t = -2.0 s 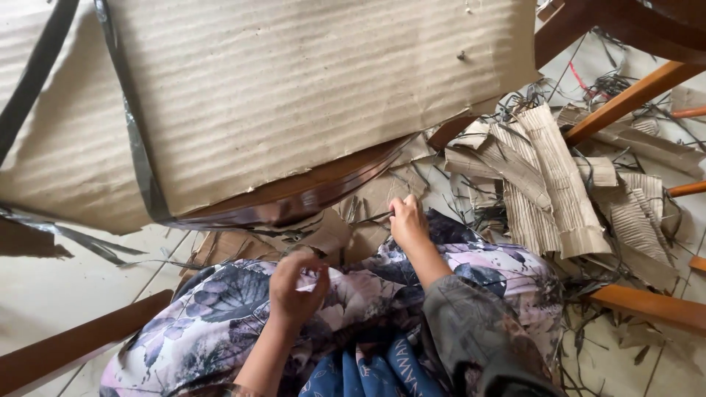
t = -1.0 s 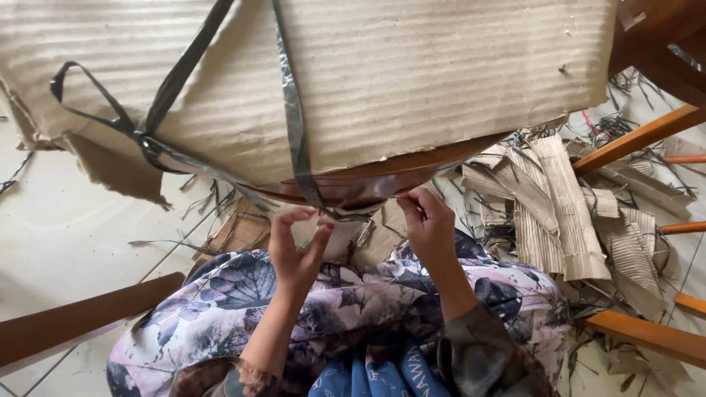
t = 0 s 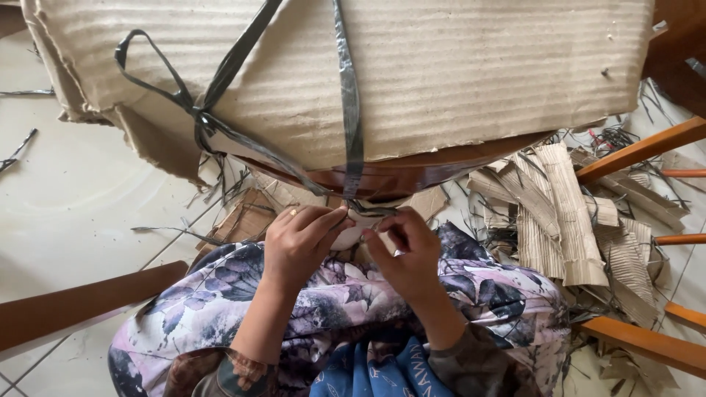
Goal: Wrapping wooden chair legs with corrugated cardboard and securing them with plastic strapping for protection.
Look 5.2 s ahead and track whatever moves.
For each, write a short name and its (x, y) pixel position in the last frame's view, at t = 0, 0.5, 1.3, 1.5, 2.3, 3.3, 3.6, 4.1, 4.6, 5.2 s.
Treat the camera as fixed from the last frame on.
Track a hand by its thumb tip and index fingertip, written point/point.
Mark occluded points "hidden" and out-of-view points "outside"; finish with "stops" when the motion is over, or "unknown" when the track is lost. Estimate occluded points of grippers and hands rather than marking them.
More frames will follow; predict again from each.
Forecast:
short black plastic strap: (360, 221) (336, 216) (356, 242) (363, 243) (350, 236) (343, 220) (341, 216) (355, 219) (348, 215) (353, 227)
left hand: (346, 216)/(345, 212) (319, 212)/(321, 212) (354, 239)/(350, 228) (355, 239)/(362, 231) (345, 244)/(354, 225) (305, 220)/(288, 194) (334, 230)/(347, 226) (306, 196)/(318, 206) (331, 218)/(335, 204) (338, 224)/(336, 218)
right hand: (368, 230)/(383, 230) (343, 216)/(366, 238) (354, 263)/(359, 254) (346, 266)/(346, 259) (357, 249)/(361, 236) (356, 245)/(344, 227) (356, 246)/(341, 222) (374, 241)/(376, 239) (351, 264)/(348, 265) (345, 260)/(346, 262)

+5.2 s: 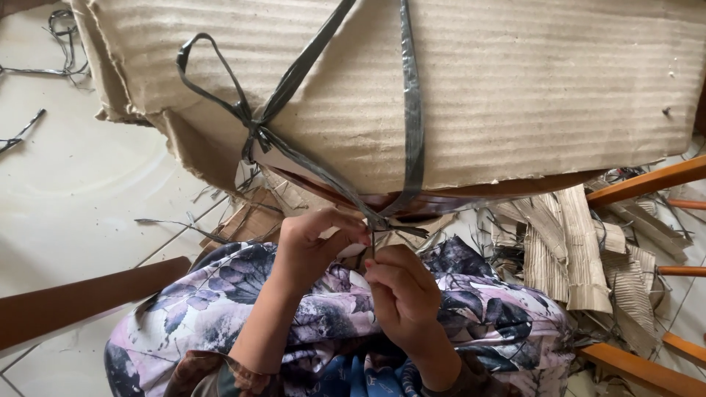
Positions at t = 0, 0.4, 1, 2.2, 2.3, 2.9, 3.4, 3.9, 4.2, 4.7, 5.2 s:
short black plastic strap: hidden hidden hidden hidden hidden hidden hidden hidden (401, 236) (361, 245) (406, 234)
left hand: (358, 234)/(358, 229) (366, 241)/(363, 232) (357, 240)/(360, 226) (353, 241)/(329, 219) (353, 239)/(325, 212) (354, 232)/(336, 217) (355, 219)/(328, 202) (354, 283)/(347, 271) (354, 296)/(353, 295) (348, 309)/(352, 295) (320, 251)/(329, 236)
right hand: (366, 273)/(368, 275) (368, 252)/(370, 245) (379, 246)/(378, 238) (374, 238)/(366, 247) (373, 242)/(366, 241) (368, 245)/(368, 236) (382, 260)/(384, 250) (424, 264)/(424, 258) (412, 249)/(410, 243) (377, 226)/(375, 231) (416, 219)/(414, 216)

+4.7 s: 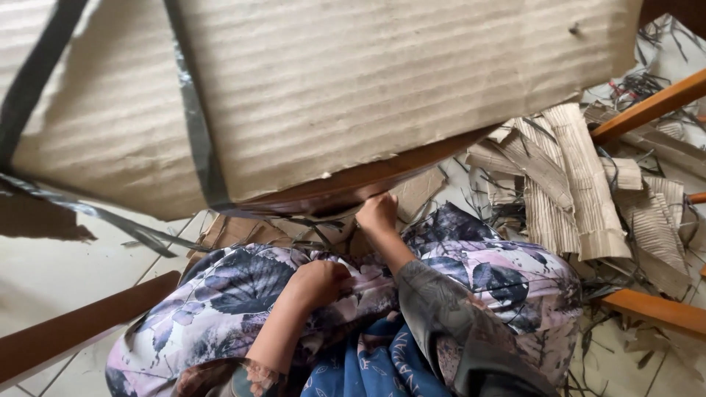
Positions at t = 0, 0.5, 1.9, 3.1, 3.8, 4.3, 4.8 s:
short black plastic strap: (355, 226) (392, 210) (320, 256) (324, 241) (324, 241) (329, 237) (328, 255)
left hand: (342, 294)/(346, 280) (298, 243)/(307, 226) (323, 243)/(338, 240) (316, 249)/(312, 216) (318, 254)/(311, 221) (318, 260)/(311, 228) (315, 264)/(304, 237)
right hand: (369, 204)/(367, 210) (399, 192)/(398, 190) (325, 261)/(317, 256) (327, 237)/(336, 227) (322, 239)/(329, 235) (328, 246)/(323, 235) (342, 268)/(341, 260)

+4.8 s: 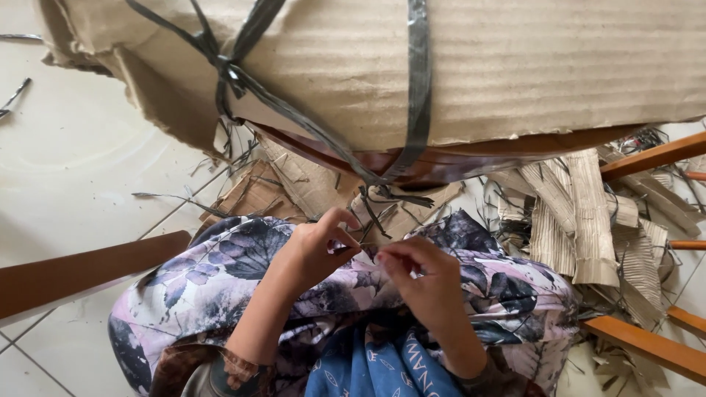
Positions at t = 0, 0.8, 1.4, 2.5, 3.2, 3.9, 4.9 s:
short black plastic strap: (370, 247) (356, 233) (371, 234) (360, 211) (357, 216) (355, 217) (356, 209)
left hand: (353, 254)/(352, 225) (352, 253)/(354, 225) (341, 236)/(348, 216) (319, 171)/(323, 191) (352, 212)/(353, 213) (355, 216)/(354, 208) (353, 218)/(353, 209)
right hand: (381, 261)/(381, 254) (360, 235)/(369, 223) (374, 231)/(362, 232) (372, 226)/(363, 220) (360, 232)/(352, 228) (342, 247)/(338, 258) (353, 216)/(356, 218)

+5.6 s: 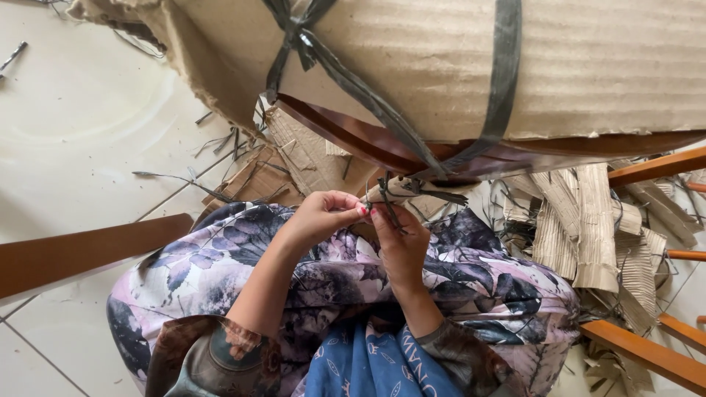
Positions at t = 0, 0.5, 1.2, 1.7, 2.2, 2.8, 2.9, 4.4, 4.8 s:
short black plastic strap: (367, 203) (364, 197) (367, 199) (379, 216) (387, 219) (407, 228) stops
left hand: (366, 215)/(364, 213) (364, 216)/(363, 206) (366, 218)/(365, 214) (361, 196)/(361, 191) (360, 189)/(362, 186) (354, 208)/(351, 201) (351, 219)/(346, 213) (314, 235)/(325, 241) (370, 291)/(375, 292)
right hand: (372, 211)/(373, 206) (374, 211)/(388, 213) (375, 215)/(382, 217) (392, 232)/(397, 244) (402, 240)/(407, 254) (424, 251)/(436, 242) (426, 253)/(432, 244) (426, 306)/(450, 301) (402, 276)/(406, 271)

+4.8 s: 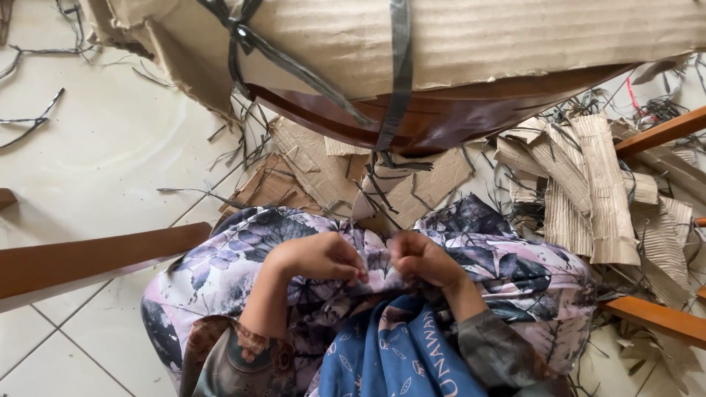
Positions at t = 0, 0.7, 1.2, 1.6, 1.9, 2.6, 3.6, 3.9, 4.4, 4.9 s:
short black plastic strap: (378, 270) (383, 230) (434, 175) (394, 183) (343, 200) (351, 227) (355, 217) (352, 217) (349, 218) (341, 220)
left hand: (355, 277)/(362, 279) (324, 237)/(330, 239) (338, 181)/(337, 152) (349, 188)/(355, 173) (333, 213)/(332, 209) (347, 222)/(357, 223) (349, 218)/(348, 211) (346, 219)/(347, 214) (342, 227)/(342, 205) (333, 215)/(339, 210)
right hand: (393, 264)/(397, 259) (436, 232)/(433, 241) (442, 182)/(436, 176) (407, 185)/(400, 179) (377, 202)/(375, 203) (348, 236)/(351, 240) (358, 223)/(358, 220) (352, 223)/(354, 219) (356, 221)/(356, 215) (348, 218)/(347, 240)

